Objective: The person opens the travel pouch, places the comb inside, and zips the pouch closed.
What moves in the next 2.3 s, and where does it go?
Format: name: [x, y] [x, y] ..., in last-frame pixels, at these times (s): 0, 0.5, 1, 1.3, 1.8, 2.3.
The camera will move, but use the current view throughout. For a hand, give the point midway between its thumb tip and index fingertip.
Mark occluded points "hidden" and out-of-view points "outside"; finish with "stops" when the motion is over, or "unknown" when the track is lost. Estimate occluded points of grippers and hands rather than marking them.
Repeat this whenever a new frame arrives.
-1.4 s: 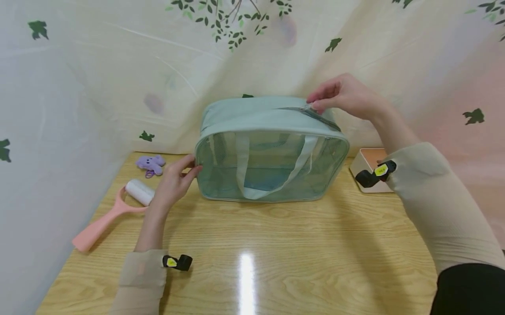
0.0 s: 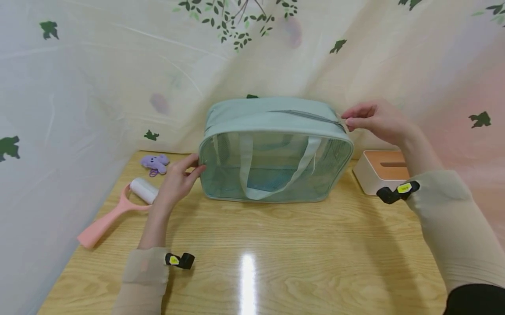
right hand: [344, 122] [349, 130] [353, 138] [353, 141] unknown

